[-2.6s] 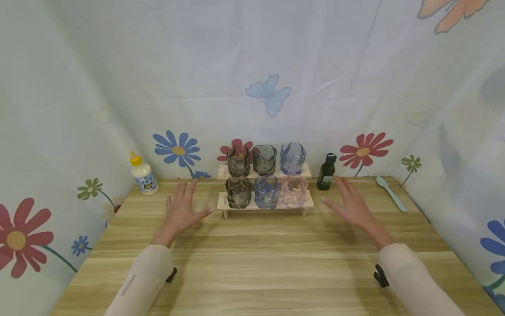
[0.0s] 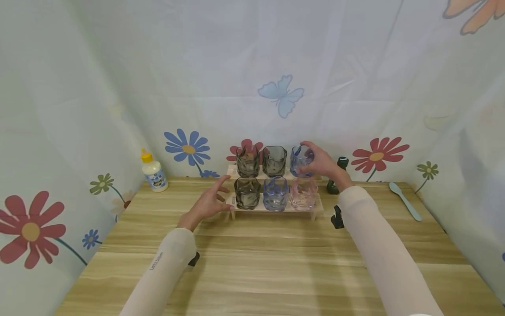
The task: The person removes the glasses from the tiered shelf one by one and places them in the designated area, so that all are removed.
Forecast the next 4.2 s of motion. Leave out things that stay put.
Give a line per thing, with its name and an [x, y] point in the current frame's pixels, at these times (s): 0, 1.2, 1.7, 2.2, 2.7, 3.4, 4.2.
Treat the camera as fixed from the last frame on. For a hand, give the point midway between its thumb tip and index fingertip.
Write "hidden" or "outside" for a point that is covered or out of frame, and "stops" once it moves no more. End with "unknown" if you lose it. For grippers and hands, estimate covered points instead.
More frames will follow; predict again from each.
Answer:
blue glass: [302, 162] [315, 156] [332, 167] [343, 188] [345, 205] [344, 214] [343, 215]
right hand: [293, 157] [306, 152] [324, 164] [333, 183] [335, 198] [334, 207] [332, 209]

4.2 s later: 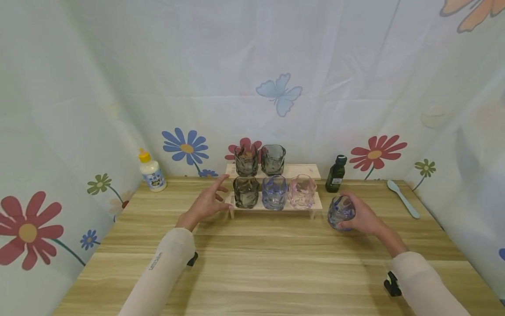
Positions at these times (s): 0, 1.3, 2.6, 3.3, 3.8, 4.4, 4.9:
smoky gray glass: [273, 160] [273, 160] [273, 160] [271, 159] [272, 159] [278, 153] [296, 147]
right hand: [331, 207] [306, 160] [263, 156] [262, 157] [262, 156] [268, 149] [286, 143]

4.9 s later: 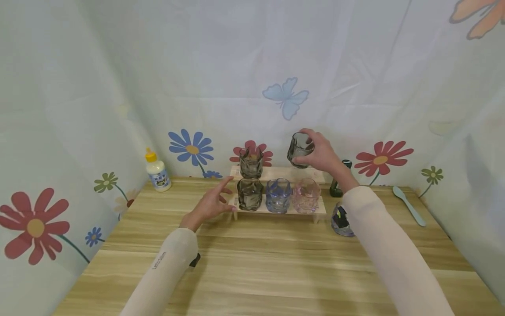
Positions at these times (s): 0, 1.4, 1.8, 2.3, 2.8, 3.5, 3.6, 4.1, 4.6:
smoky gray glass: [301, 150] [370, 182] [378, 199] [378, 211] stops
right hand: [291, 146] [358, 177] [366, 191] [364, 203] [363, 209] [362, 209] [362, 208] [365, 183] [325, 161]

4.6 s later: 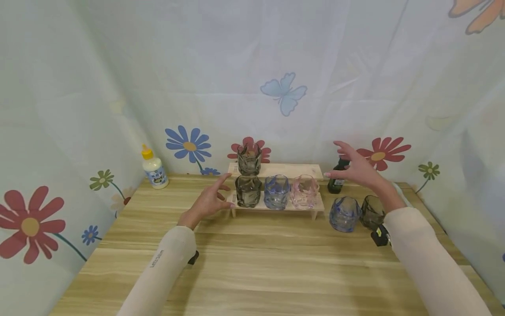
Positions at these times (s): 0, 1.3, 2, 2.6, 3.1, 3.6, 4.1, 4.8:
smoky gray glass: [249, 160] [249, 160] [247, 160] [247, 159] [253, 151] [285, 148] [329, 155] [388, 179]
right hand: [323, 157] [246, 153] [238, 155] [238, 157] [245, 148] [275, 143] [319, 150] [377, 171]

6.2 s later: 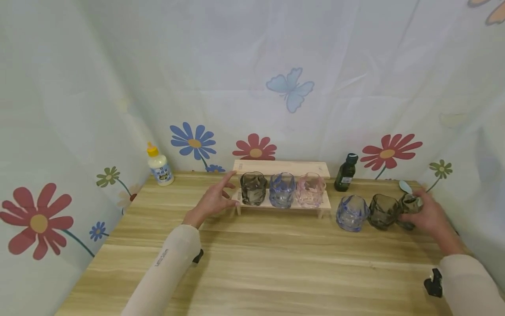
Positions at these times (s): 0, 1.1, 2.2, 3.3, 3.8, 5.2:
pink glass: [311, 190] [311, 190] [311, 190] [310, 191] [313, 189] [358, 238]
right hand: [398, 204] [406, 193] [312, 183] [297, 185] [301, 183] [344, 231]

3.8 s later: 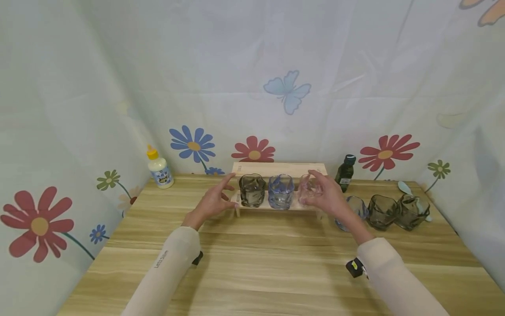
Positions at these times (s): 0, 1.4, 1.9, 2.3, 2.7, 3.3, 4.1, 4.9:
pink glass: [310, 190] [356, 238] [353, 240] [352, 238] [353, 238] [354, 238] [354, 241] hidden
right hand: [299, 184] [342, 231] [340, 233] [339, 232] [339, 233] [342, 233] [320, 198] [275, 188]

